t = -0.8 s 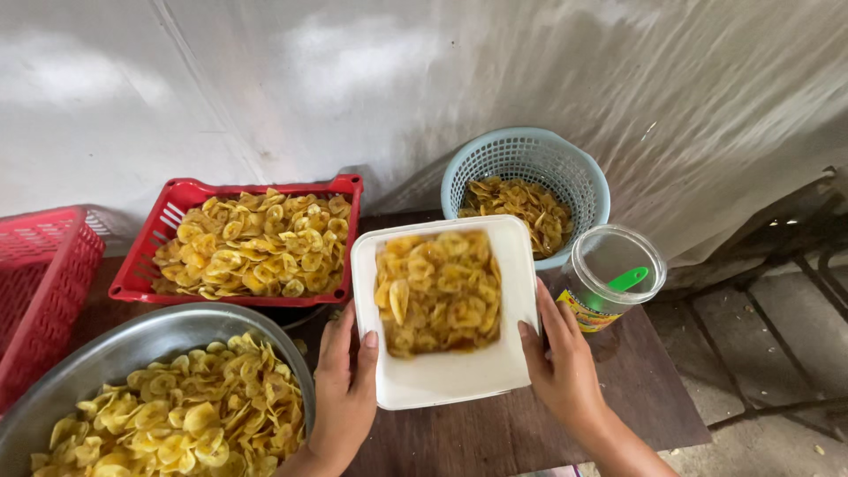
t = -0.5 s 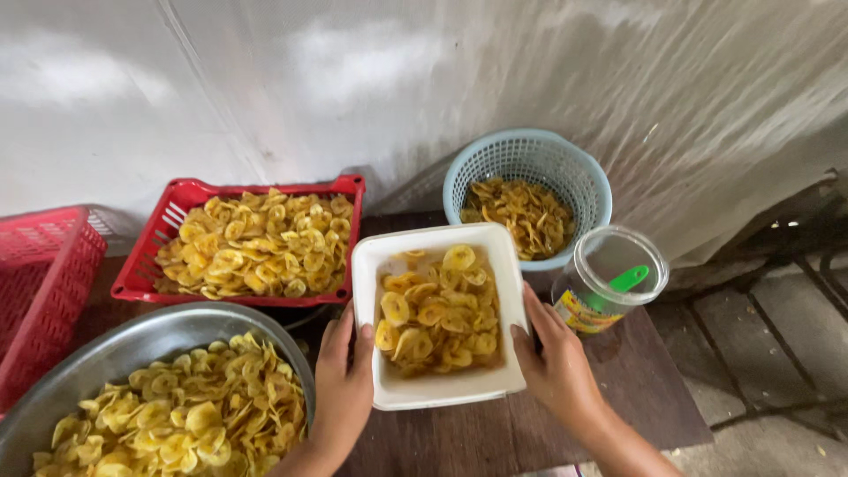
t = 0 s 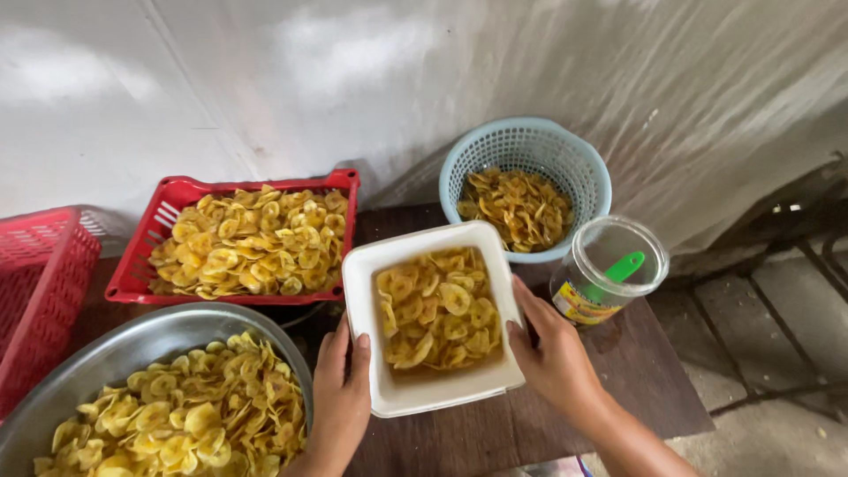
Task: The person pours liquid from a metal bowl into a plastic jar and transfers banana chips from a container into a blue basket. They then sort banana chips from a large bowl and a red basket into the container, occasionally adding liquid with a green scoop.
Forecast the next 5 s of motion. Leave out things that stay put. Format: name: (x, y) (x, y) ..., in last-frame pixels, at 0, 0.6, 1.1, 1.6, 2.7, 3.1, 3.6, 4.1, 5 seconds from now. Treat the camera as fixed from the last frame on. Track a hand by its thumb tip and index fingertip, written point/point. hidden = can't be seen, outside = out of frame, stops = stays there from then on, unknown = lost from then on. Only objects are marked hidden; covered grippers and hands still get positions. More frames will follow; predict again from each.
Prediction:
white square plastic container of banana chips: (435, 318) (447, 344) (444, 338) (449, 330) (445, 320) (451, 315) (441, 322) (440, 335) (438, 311)
left hand: (365, 342)/(357, 317) (378, 355)/(368, 333) (370, 366)/(365, 348) (374, 352)/(372, 336) (373, 348)/(367, 329) (377, 327)/(369, 307) (372, 339)/(361, 320) (368, 365)/(360, 342) (370, 345)/(364, 326)
right hand: (510, 325)/(515, 276) (512, 333)/(511, 294) (511, 328)/(513, 291) (516, 326)/(520, 291) (521, 333)/(527, 293) (528, 323)/(535, 282) (518, 332)/(525, 291) (516, 343)/(518, 304) (520, 327)/(526, 282)

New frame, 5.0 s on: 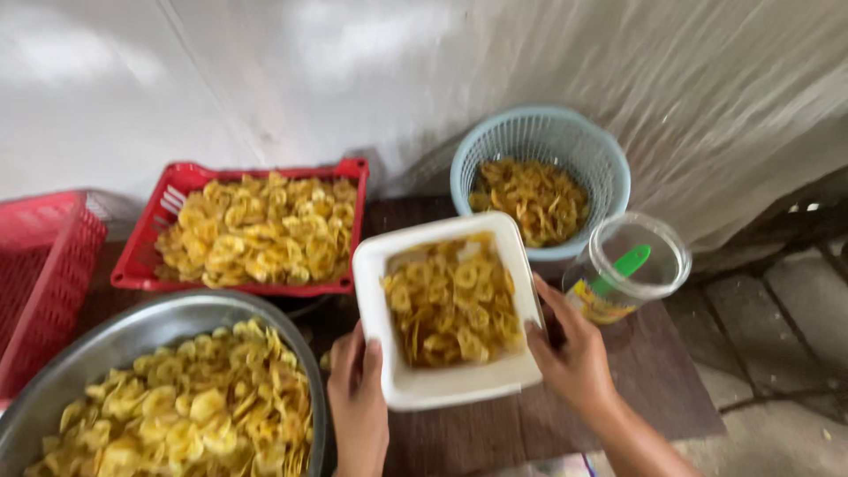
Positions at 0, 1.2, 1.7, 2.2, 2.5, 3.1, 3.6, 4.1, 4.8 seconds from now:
white square plastic container of banana chips: (448, 310) (456, 317) (460, 322) (458, 321) (461, 335) (459, 315) stops
left hand: (379, 343)/(372, 322) (385, 346)/(377, 324) (390, 348)/(379, 323) (387, 353)/(378, 332) (389, 358)/(383, 336) (390, 339)/(377, 314) (388, 339)/(379, 316) (387, 348)/(378, 325) (387, 342)/(377, 317)

